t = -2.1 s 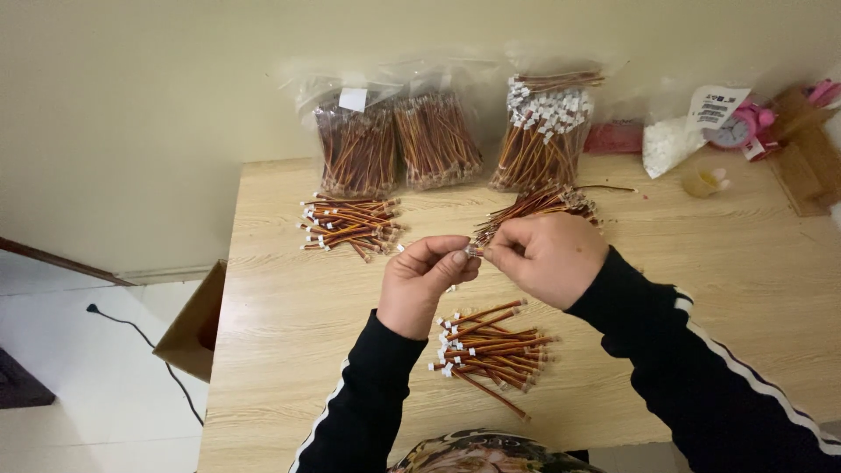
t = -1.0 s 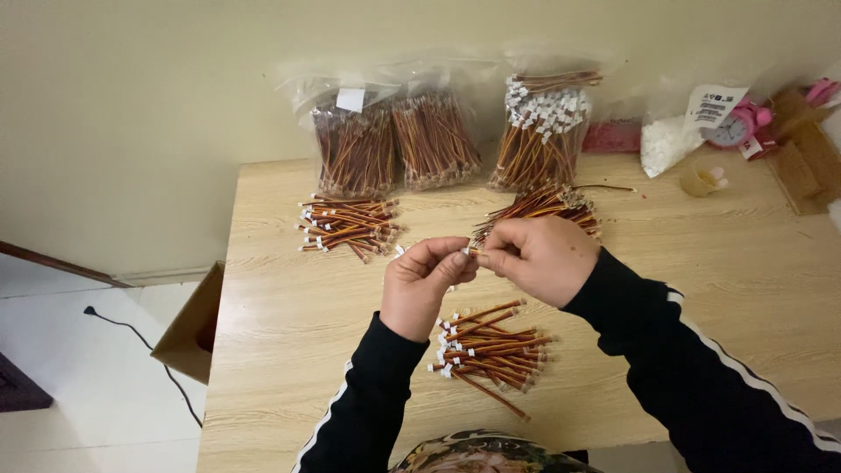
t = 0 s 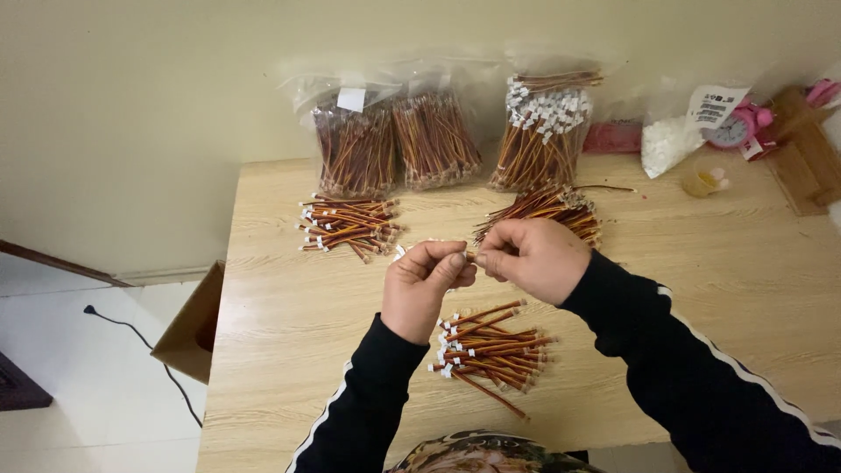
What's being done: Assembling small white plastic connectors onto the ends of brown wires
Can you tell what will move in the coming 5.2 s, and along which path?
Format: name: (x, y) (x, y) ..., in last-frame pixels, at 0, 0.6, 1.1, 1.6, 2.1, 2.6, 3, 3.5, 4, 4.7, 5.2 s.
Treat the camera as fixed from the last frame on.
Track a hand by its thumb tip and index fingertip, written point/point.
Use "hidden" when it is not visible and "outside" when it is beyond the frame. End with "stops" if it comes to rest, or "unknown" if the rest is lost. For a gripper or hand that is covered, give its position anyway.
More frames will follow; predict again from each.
brown and orange wire strand: (489, 261) (499, 270) (488, 260) (490, 260) (487, 259) (490, 245) (492, 306) (496, 312) stops
small white plastic connector: (464, 256) (461, 257) (464, 254) (464, 252) (463, 252) (470, 241) (467, 272) (464, 301) stops
left hand: (458, 257)/(461, 245) (456, 254)/(460, 244) (455, 252)/(460, 243) (457, 252)/(461, 242) (455, 249)/(461, 243) (463, 242)/(467, 239) (441, 272)/(437, 255) (219, 187)/(189, 142) (347, 220)/(338, 191) (468, 270)/(458, 309) (428, 306)/(435, 325)
right hand: (481, 258)/(484, 263) (481, 256)/(486, 261) (479, 263)/(481, 262) (481, 257)/(480, 259) (476, 256)/(479, 261) (480, 246)/(488, 253) (476, 300)/(476, 299) (709, 243)/(741, 91) (591, 286)/(577, 251) (470, 277)/(481, 296) (569, 262)/(576, 271)

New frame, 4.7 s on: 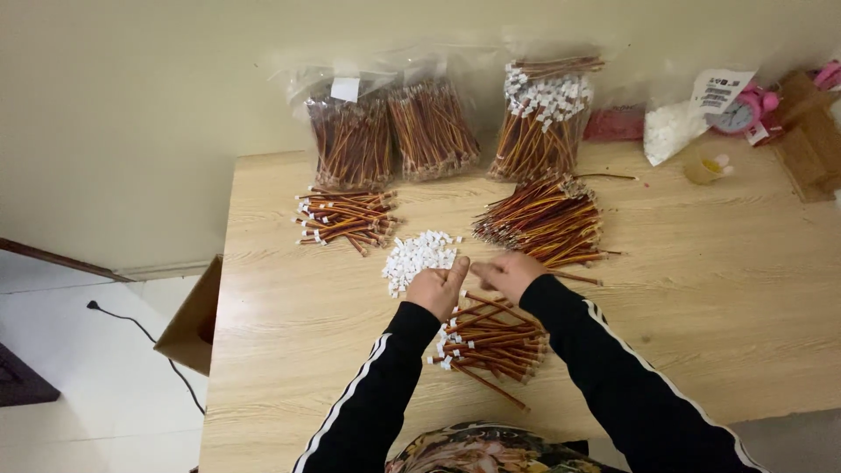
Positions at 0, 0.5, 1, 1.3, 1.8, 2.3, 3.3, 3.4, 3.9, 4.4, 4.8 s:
brown and orange wire strand: (570, 276) (570, 276) (560, 278) (581, 277) (532, 246) (533, 267) (518, 241) (517, 241) (516, 244) (494, 278) (487, 261)
left hand: (467, 263)/(458, 301) (428, 299)/(435, 318) (436, 317)/(441, 334) (446, 301)/(452, 314) (515, 253)/(523, 235) (510, 269)/(511, 250) (461, 258)/(464, 264) (455, 256)/(459, 262) (460, 256)/(461, 260) (465, 266)/(462, 266) (473, 259)/(471, 261)
right hand: (469, 269)/(481, 288) (570, 252)/(577, 261) (585, 287)/(590, 284) (604, 284)/(608, 282) (511, 241)/(508, 233) (517, 240)/(517, 244) (567, 218)/(565, 230) (579, 215)/(576, 226) (537, 230)/(532, 229) (503, 276)/(503, 280) (484, 260)/(488, 263)

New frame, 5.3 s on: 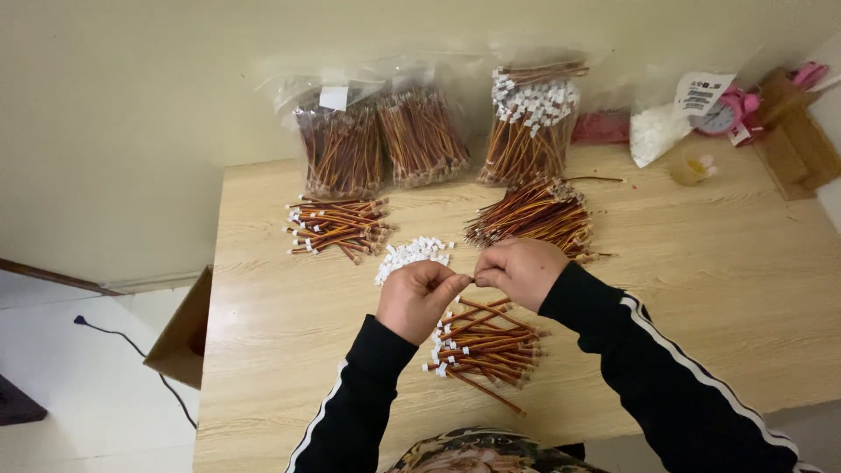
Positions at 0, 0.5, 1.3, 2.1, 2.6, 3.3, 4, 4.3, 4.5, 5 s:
brown and orange wire strand: (478, 280) (476, 280) (486, 294) (491, 280) (502, 275) (499, 281) (494, 284) (495, 283) (495, 278) (510, 280)
small white plastic connector: hidden hidden (414, 299) (434, 275) (456, 249) (454, 259) (454, 271) (454, 265) (460, 263) (450, 259)
left hand: (466, 278)/(458, 286) (458, 280)/(459, 285) (422, 306)/(417, 297) (431, 273)/(433, 267) (449, 250)/(453, 245) (456, 267)/(455, 248) (448, 272)/(458, 264) (452, 269)/(458, 252) (455, 269)/(465, 251) (446, 264)/(446, 253)
right hand: (479, 277)/(481, 279) (472, 280)/(475, 278) (478, 288)/(479, 291) (484, 276)/(485, 281) (492, 262)/(492, 269) (487, 268)/(486, 275) (485, 275)/(484, 282) (487, 271)/(483, 278) (487, 267)/(486, 272) (496, 261)/(497, 270)

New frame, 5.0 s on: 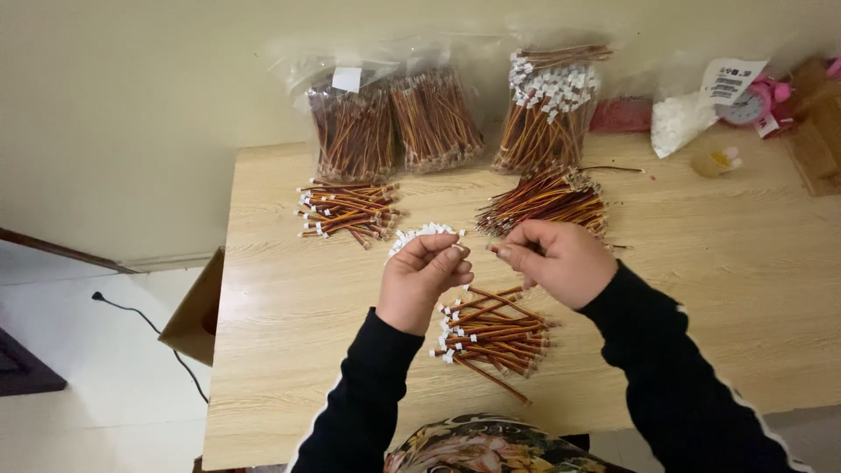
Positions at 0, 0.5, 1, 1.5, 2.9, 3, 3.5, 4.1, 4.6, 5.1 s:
brown and orange wire strand: (520, 269) (495, 260) stops
small white plastic connector: (460, 247) (475, 254) stops
left hand: (456, 252)/(456, 241) (468, 256)/(478, 241) (468, 255)/(475, 243) (469, 256)/(477, 244) (470, 258)/(475, 244) stops
right hand: (506, 250)/(507, 259) (498, 255)/(501, 263) (496, 258)/(505, 267) (496, 256)/(505, 260) (496, 260)/(504, 262) (495, 256)/(507, 258) (494, 259)/(506, 261) (494, 260)/(505, 259) (491, 257)/(498, 260) (488, 255)/(501, 259)

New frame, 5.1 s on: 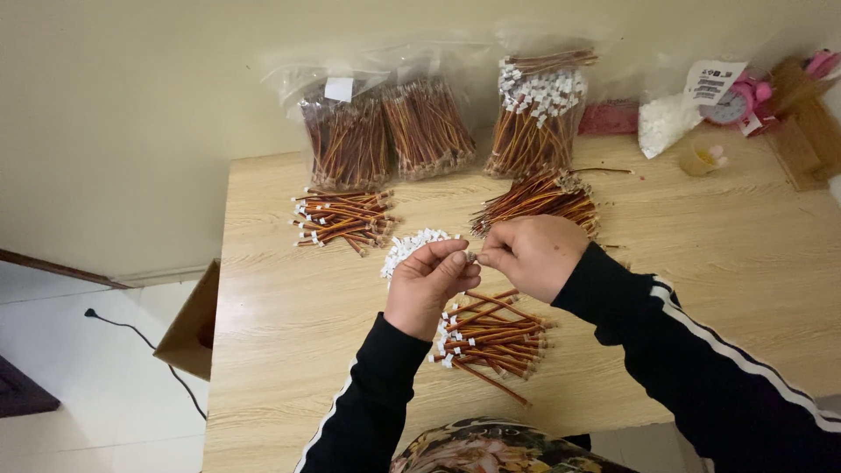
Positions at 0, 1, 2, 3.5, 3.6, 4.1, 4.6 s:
brown and orange wire strand: (491, 259) (496, 283) (480, 262) (489, 257) (488, 258) (494, 257) (498, 255)
small white plastic connector: (469, 258) (474, 278) (456, 259) (466, 250) (466, 253) (474, 253) (480, 251)
left hand: (462, 256)/(465, 246) (467, 279)/(472, 267) (450, 258)/(459, 253) (458, 255)/(470, 253) (459, 256)/(471, 254) (465, 255)/(476, 255) (474, 257)/(480, 249)
right hand: (484, 256)/(496, 259) (491, 281)/(498, 280) (470, 258)/(476, 264) (482, 258)/(489, 258) (485, 257)/(493, 261) (485, 258)/(492, 265) (489, 251)/(500, 255)

